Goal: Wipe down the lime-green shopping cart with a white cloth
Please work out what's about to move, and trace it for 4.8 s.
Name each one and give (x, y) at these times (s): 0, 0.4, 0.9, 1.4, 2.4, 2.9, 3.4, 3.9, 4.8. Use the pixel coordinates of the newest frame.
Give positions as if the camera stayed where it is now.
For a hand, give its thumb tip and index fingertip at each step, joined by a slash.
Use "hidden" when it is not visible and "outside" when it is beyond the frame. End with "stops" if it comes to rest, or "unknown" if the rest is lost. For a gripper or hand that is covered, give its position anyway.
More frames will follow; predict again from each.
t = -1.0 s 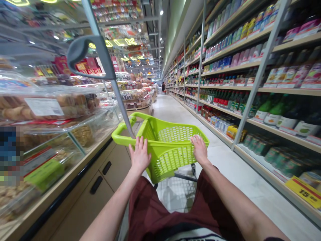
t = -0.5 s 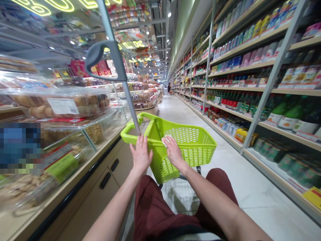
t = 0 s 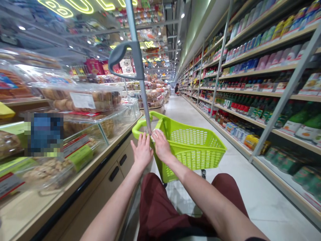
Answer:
white cloth: (155, 134) (155, 115) (146, 121) (146, 115) (154, 140) (157, 142) (161, 148) (172, 153) (189, 149)
left hand: (151, 148)/(150, 135) (144, 137)/(140, 124) (143, 143)/(142, 131) (144, 145)/(143, 132) (148, 161)/(146, 147) (150, 163)/(149, 149) (154, 162)/(154, 149) (164, 163)/(164, 149) (178, 162)/(181, 149)
right hand: (159, 142)/(153, 134) (160, 122)/(152, 114) (147, 128)/(141, 126) (146, 124)/(139, 122) (155, 151)/(148, 147) (160, 152)/(153, 147) (163, 156)/(157, 150) (172, 162)/(167, 158) (192, 158)/(186, 150)

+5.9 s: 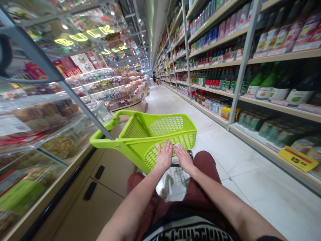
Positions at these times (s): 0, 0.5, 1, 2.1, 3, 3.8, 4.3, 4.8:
white cloth: (177, 148) (184, 144) (194, 137) (182, 134) (170, 145) (163, 152) (157, 147) (146, 145)
left hand: (169, 154)/(172, 144) (176, 150)/(179, 140) (184, 148)/(187, 138) (172, 152)/(175, 140) (160, 157)/(163, 146) (150, 161)/(154, 148) (146, 163)/(150, 150) (138, 161)/(140, 148)
right hand: (180, 153)/(173, 149) (186, 151)/(179, 146) (196, 143)/(190, 136) (185, 143)/(179, 135) (172, 153)/(165, 148) (166, 157)/(158, 152) (160, 156)/(152, 152) (151, 152)/(142, 148)

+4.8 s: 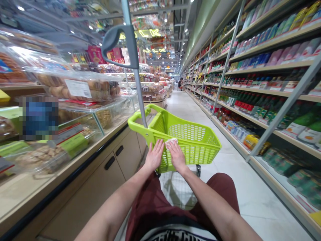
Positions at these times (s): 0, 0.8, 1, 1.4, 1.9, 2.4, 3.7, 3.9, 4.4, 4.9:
white cloth: (171, 143) (165, 148) (157, 141) (153, 145) (146, 135) (150, 132) (183, 138) (198, 141) (199, 141) (196, 141)
left hand: (159, 155)/(164, 143) (150, 154)/(153, 141) (145, 153)/(147, 141) (142, 154)/(144, 141) (138, 149)/(139, 136) (139, 147)/(139, 133) (168, 147)/(171, 136) (167, 148)/(170, 136) (174, 149)/(177, 137) (176, 149)/(177, 137)
right hand: (173, 151)/(167, 144) (167, 155)/(160, 149) (162, 148)/(156, 141) (156, 153)/(149, 149) (147, 144)/(141, 139) (153, 142)/(147, 136) (186, 146)/(180, 138) (202, 148)/(196, 140) (203, 150)/(196, 141) (199, 150)/(192, 141)

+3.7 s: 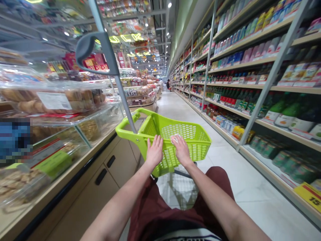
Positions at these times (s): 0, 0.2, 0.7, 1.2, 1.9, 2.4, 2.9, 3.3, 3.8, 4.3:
lime-green shopping cart: (166, 141) (166, 141) (166, 142) (166, 141) (167, 141) (165, 140) (163, 141) (163, 141) (160, 143) (161, 144)
white cloth: (175, 139) (189, 139) (190, 140) (187, 140) (174, 140) (172, 140) (163, 137) (141, 137) (122, 115) (119, 109)
left hand: (160, 151)/(163, 139) (160, 151)/(162, 139) (167, 151)/(169, 139) (169, 151)/(169, 139) (162, 151)/(164, 139) (153, 148)/(155, 136) (140, 149)/(141, 136) (130, 147)/(128, 134) (121, 140)/(117, 126) (120, 139)/(115, 124)
right hand: (178, 147)/(172, 139) (194, 147)/(187, 139) (195, 148)/(188, 140) (191, 148)/(184, 140) (178, 148)/(170, 140) (176, 146)/(168, 138) (167, 145)/(158, 137) (145, 143)/(135, 136) (126, 126)/(117, 123) (123, 121)/(114, 118)

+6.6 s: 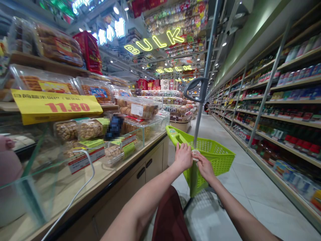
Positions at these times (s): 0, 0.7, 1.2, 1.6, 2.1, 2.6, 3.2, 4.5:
lime-green shopping cart: (202, 157) (195, 155) (192, 153) (193, 154) (195, 157) (198, 157) (200, 158) (209, 160)
white cloth: (196, 155) (195, 147) (203, 145) (214, 145) (222, 146) (218, 148) (219, 149) (221, 148)
left hand: (192, 156)/(190, 148) (189, 157)/(187, 142) (201, 161)/(197, 144) (197, 154)/(195, 140) (203, 160)/(204, 145) (204, 160)/(205, 145) (206, 162)/(207, 147) (221, 156)/(214, 144)
right hand: (198, 162)/(192, 157) (199, 154)/(193, 147) (205, 147)/(200, 144) (216, 146)/(212, 146) (225, 151)/(217, 146) (224, 158)/(214, 148) (226, 159)/(216, 149) (228, 153)/(227, 146)

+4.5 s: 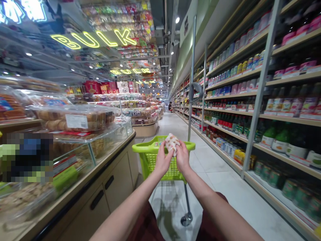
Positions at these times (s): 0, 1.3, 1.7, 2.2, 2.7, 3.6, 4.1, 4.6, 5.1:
lime-green shopping cart: (164, 157) (165, 157) (164, 156) (165, 157) (167, 157) (168, 157) (169, 158) (171, 158) (173, 158)
white cloth: (172, 143) (175, 143) (166, 144) (158, 143) (164, 145) (165, 146) (155, 146) (150, 145) (151, 147)
left hand: (172, 150)/(167, 141) (177, 150)/(180, 145) (168, 148)/(170, 144) (161, 148)/(164, 144) (164, 150)/(167, 145) (167, 150)/(169, 145) (155, 152)/(159, 145) (151, 150)/(155, 144) (152, 150)/(155, 147)
right hand: (177, 146)/(176, 140) (183, 149)/(179, 146) (183, 149)/(179, 145) (183, 151)/(179, 146) (186, 152)/(182, 146) (186, 152)/(183, 147) (187, 151)/(184, 147) (181, 154)/(178, 147) (179, 152)/(177, 146)

